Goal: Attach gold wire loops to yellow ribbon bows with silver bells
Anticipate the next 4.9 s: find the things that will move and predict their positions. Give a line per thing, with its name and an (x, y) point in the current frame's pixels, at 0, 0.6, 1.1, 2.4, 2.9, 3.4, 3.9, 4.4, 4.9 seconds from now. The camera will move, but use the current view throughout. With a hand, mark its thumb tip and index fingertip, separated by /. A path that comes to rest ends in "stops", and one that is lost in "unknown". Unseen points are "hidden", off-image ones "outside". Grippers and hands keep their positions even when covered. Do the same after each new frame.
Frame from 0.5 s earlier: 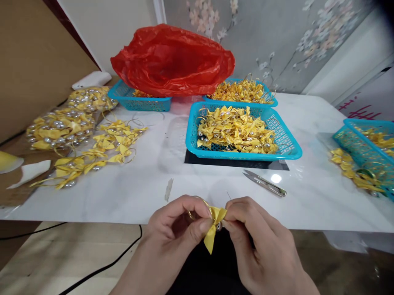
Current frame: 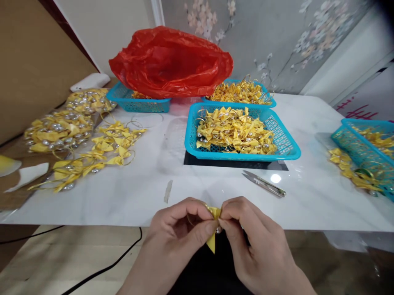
yellow ribbon bow with silver bell and gold loop: (214, 220) (212, 222) (216, 228) (216, 239) (215, 237) (212, 231) stops
needle with gold thread: (227, 203) (224, 207) (235, 209) (225, 201) (227, 200) (220, 231) (222, 230) stops
left hand: (216, 221)/(212, 226) (210, 224)/(209, 226) (216, 231)/(219, 237) (217, 246)/(219, 244) (215, 237)/(219, 239) (207, 231)/(213, 229) (208, 232)/(215, 233) (210, 233)/(214, 231) (212, 231)/(212, 229)
right hand: (229, 219)/(223, 228) (233, 229)/(226, 244) (234, 234)/(232, 246) (233, 222)/(235, 235) (235, 220)/(230, 232) (235, 244)/(221, 246) (235, 242)/(220, 239) (233, 242)/(215, 245) (227, 237)/(219, 249)

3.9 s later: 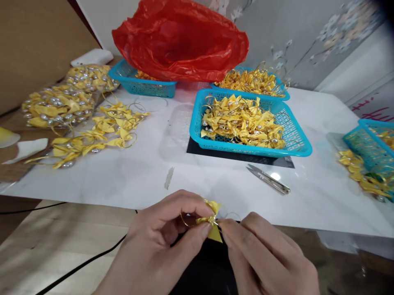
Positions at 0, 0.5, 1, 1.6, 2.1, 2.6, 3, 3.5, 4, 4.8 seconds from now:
needle with gold thread: (222, 219) (222, 219) (224, 219) (227, 218) (231, 202) (232, 202) (230, 203) (227, 203) (232, 204) (260, 202)
left hand: (207, 220)/(215, 221) (210, 221)/(215, 219) (212, 219)/(213, 217) (211, 218)/(221, 220) (210, 215)/(211, 218) (207, 220)/(219, 230) (213, 221)/(210, 229) (216, 221)/(218, 234) (214, 225)/(219, 231) (213, 222)/(226, 215)
right hand: (234, 232)/(219, 228) (233, 232)/(213, 233) (226, 227)/(218, 237) (238, 223)/(225, 213) (227, 226)/(218, 233) (232, 224)/(217, 236) (227, 225)/(214, 235) (228, 234)/(229, 252) (230, 241)/(232, 254) (268, 199)/(257, 193)

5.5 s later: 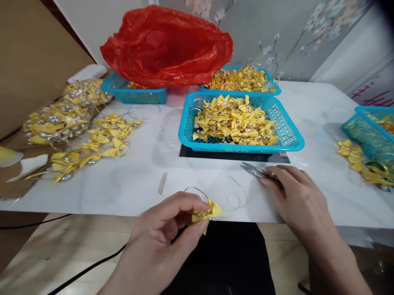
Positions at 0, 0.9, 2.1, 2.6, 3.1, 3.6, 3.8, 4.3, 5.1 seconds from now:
yellow ribbon bow with silver bell and gold loop: (209, 213) (205, 200) (204, 191) (204, 192) (205, 193) (206, 195) (205, 192) stops
metal thread snips: (262, 175) (235, 196) (237, 199) (218, 210) (222, 208) (224, 205) (231, 206) (221, 206) (243, 200)
needle with gold thread: (239, 187) hidden (232, 181) stops
left hand: (201, 219)/(209, 214) (207, 204)/(204, 195) (205, 198)/(206, 191) (199, 200)/(203, 196) (202, 202)/(203, 194) (206, 200)/(205, 193) (205, 198)/(203, 191) stops
right hand: (266, 177)/(266, 170) (237, 193)/(229, 185) (237, 204)/(233, 191) (219, 217)/(216, 204) (219, 213)/(217, 201) (223, 210)/(219, 198) (224, 213)/(220, 199) (219, 211)/(217, 198) (241, 208)/(233, 200)

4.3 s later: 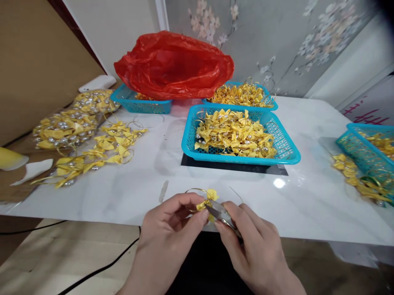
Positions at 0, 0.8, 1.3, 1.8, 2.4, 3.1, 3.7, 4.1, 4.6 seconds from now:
yellow ribbon bow with silver bell and gold loop: (207, 202) (207, 201) (215, 214) (219, 223) (214, 238) (212, 230) (211, 246) (210, 243) (204, 242)
metal thread snips: (223, 216) (244, 212) (244, 208) (266, 245) (253, 255) (253, 243) (251, 257) (250, 239) (250, 266)
left hand: (207, 210)/(205, 203) (207, 208)/(203, 201) (209, 217)/(201, 187) (208, 223)/(220, 233) (219, 263)/(221, 239) (226, 270)/(220, 259) (202, 232)/(218, 250) (214, 266)/(210, 245) (176, 251)/(193, 245)
right hand: (221, 221)/(218, 209) (241, 219)/(235, 211) (225, 207)/(225, 219) (237, 228)/(231, 241) (226, 254)/(232, 277) (232, 251)/(230, 252) (226, 266)/(227, 277) (225, 256)/(227, 248) (217, 270)/(222, 290)

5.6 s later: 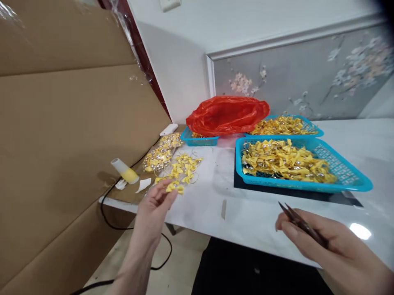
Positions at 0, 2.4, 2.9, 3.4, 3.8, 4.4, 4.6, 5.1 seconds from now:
yellow ribbon bow with silver bell and gold loop: (175, 188) (185, 180) stops
metal thread snips: (302, 225) hidden hidden hidden hidden outside stops
needle with gold thread: hidden hidden hidden (345, 186) hidden hidden outside hidden
left hand: (184, 191)/(178, 182) (145, 187)/(142, 183) (147, 185)/(145, 183) unknown

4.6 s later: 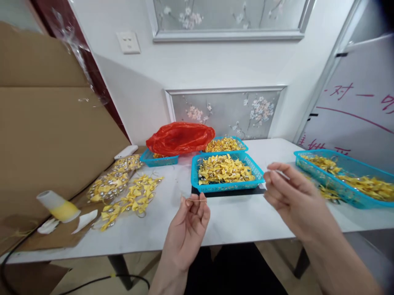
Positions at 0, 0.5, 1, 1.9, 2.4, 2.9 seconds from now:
needle with gold thread: (275, 171) (288, 162) (294, 152) (284, 187) (298, 178) (293, 180)
left hand: (189, 196)/(193, 205) (229, 216)/(232, 218) (228, 195)/(230, 203) (219, 197)/(206, 197) (221, 208)/(212, 207) (219, 170)/(219, 167)
right hand: (269, 173)/(269, 168) (291, 169)/(288, 166) (301, 160)/(298, 157) (289, 186)/(280, 181) (302, 180)/(298, 180) (298, 177)/(296, 182)

